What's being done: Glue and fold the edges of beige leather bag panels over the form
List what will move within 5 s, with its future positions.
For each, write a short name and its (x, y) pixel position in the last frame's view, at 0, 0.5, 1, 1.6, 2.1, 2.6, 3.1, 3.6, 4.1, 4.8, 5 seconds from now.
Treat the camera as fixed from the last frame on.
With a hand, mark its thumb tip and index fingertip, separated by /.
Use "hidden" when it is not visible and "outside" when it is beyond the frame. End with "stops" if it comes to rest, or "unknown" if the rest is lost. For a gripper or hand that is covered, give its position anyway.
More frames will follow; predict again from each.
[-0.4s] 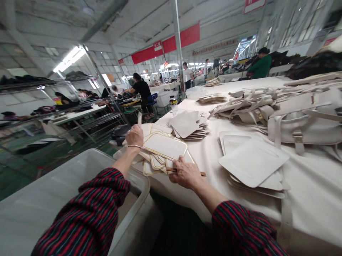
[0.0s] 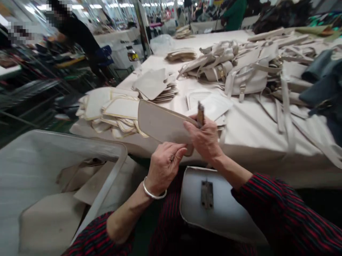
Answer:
wooden-handled tool with grey tape: (200, 117) (328, 189) (278, 172) (284, 173) (322, 223) (313, 246) (317, 253) outside (297, 221) (267, 185) (270, 194)
white insert panel with glued yellow edges: (165, 126) (269, 224) (240, 207) (241, 205) (236, 206) (237, 214) (231, 202) (231, 204) (222, 200) (230, 204) (231, 207)
beige leather bag: (214, 226) (197, 226) (225, 235) (230, 235) (241, 242) (251, 246) (245, 243) (241, 240) (227, 240) (238, 235) (240, 235)
left hand: (181, 152)/(183, 151) (187, 208)/(181, 198) (184, 210)/(186, 195) (185, 199)/(189, 196) (257, 193)/(255, 173) (276, 202)/(262, 192) (255, 237)/(276, 231) (275, 224)/(278, 205) (272, 225)/(279, 217) (204, 169)/(205, 170) (200, 176)/(210, 175)
right hand: (186, 122)/(187, 124) (292, 194)/(293, 195) (254, 181)/(257, 183) (260, 179)/(262, 181) (293, 216)/(278, 200) (287, 228)/(286, 226) (292, 234)/(288, 230) (295, 236)/(293, 232) (290, 242)/(282, 233) (259, 180)/(255, 180) (263, 187)/(252, 183)

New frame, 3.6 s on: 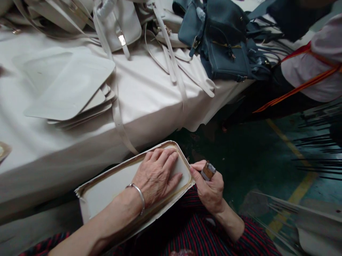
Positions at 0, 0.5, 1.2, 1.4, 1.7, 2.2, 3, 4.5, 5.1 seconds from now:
wooden-handled tool with grey tape: (207, 172) (189, 160) (167, 144) (169, 152) (167, 163) (174, 159) (145, 127) (193, 201) (202, 161)
beige leather bag: (150, 219) (147, 224) (139, 224) (139, 225) (145, 222) (145, 221) (143, 229) (147, 215) (131, 231)
left hand: (180, 172)/(180, 154) (181, 173)/(185, 161) (93, 177)/(102, 173) (89, 191)/(109, 175) (126, 180)/(137, 159) (97, 201)/(106, 177) (125, 182)/(132, 162) (159, 232)/(157, 211) (178, 198)/(173, 199)
right hand: (192, 170)/(189, 170) (191, 176)/(185, 175) (161, 144)/(158, 146) (164, 148)/(155, 151) (161, 157)/(149, 155) (168, 154)/(163, 154) (119, 125)/(145, 141) (192, 187)/(186, 191) (188, 173)/(191, 169)

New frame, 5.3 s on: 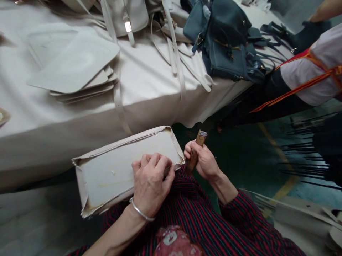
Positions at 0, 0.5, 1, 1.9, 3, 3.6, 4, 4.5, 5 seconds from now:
wooden-handled tool with grey tape: (196, 151) (186, 154) (186, 136) (165, 118) (161, 117) (49, 163) (68, 165) (43, 147) (5, 119)
white insert panel with glued yellow edges: (128, 168) (127, 167) (132, 166) (133, 167) (135, 163) (124, 167) (130, 165) (104, 179) (98, 180)
beige leather bag: (128, 194) (131, 191) (135, 189) (139, 184) (152, 178) (126, 190) (132, 187) (105, 195) (98, 199)
left hand: (172, 165)/(169, 167) (177, 163)/(174, 165) (176, 183)/(180, 170) (164, 128)/(166, 128) (162, 141)/(165, 129) (72, 167)/(74, 163) (56, 165)/(60, 169) (64, 169)/(71, 169) (69, 161)/(77, 160)
right hand: (191, 140)/(192, 147) (184, 136)/(185, 145) (193, 118)/(192, 126) (165, 119)/(161, 121) (160, 121)/(159, 123) (59, 160)/(79, 160) (70, 165)/(81, 165) (89, 163)/(88, 163) outside/(27, 137)

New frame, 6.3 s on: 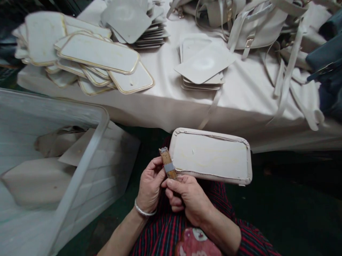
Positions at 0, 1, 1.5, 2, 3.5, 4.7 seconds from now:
wooden-handled tool with grey tape: (169, 168) (190, 164) (249, 183) (233, 193) (226, 63) (262, 143)
white insert panel with glued yellow edges: (211, 156) (210, 154) (210, 154) (205, 155) (213, 144) hidden
beige leather base panel with oval patches: (205, 62) (205, 62) (205, 62) (205, 62) (208, 55) (201, 162)
beige leather bag: (209, 178) (209, 175) (198, 177) (199, 175) (213, 132) (215, 175)
left hand: (168, 167)/(167, 160) (175, 162)/(170, 165) (187, 173)/(171, 163) (186, 172)/(171, 160) (200, 46)/(194, 57) (183, 130)/(175, 129)
right hand: (165, 179)/(165, 185) (185, 167)/(178, 185) (226, 175)/(225, 181) (214, 172)/(209, 187) (222, 70)/(222, 78) (246, 143)/(245, 139)

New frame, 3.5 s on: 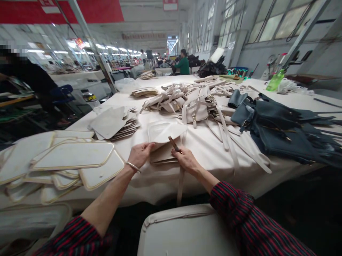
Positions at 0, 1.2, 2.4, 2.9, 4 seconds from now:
wooden-handled tool with grey tape: (175, 146) (233, 209) (236, 209) (235, 209) outside
beige leather base panel with oval patches: (167, 135) outside outside outside (189, 254)
beige leather bag: (182, 215) outside outside outside outside
left hand: (153, 141)/(152, 146) (150, 223)/(145, 220) unknown
right hand: (174, 151)/(176, 156) (220, 216)/(220, 206) (222, 211)/(220, 205) (223, 210)/(220, 207) (165, 251)/outside

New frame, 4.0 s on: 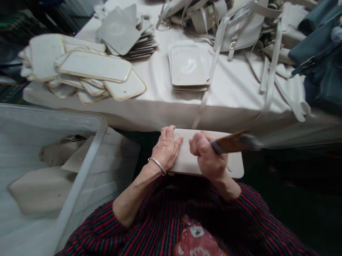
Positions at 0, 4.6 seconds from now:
beige leather bag: (195, 175) outside

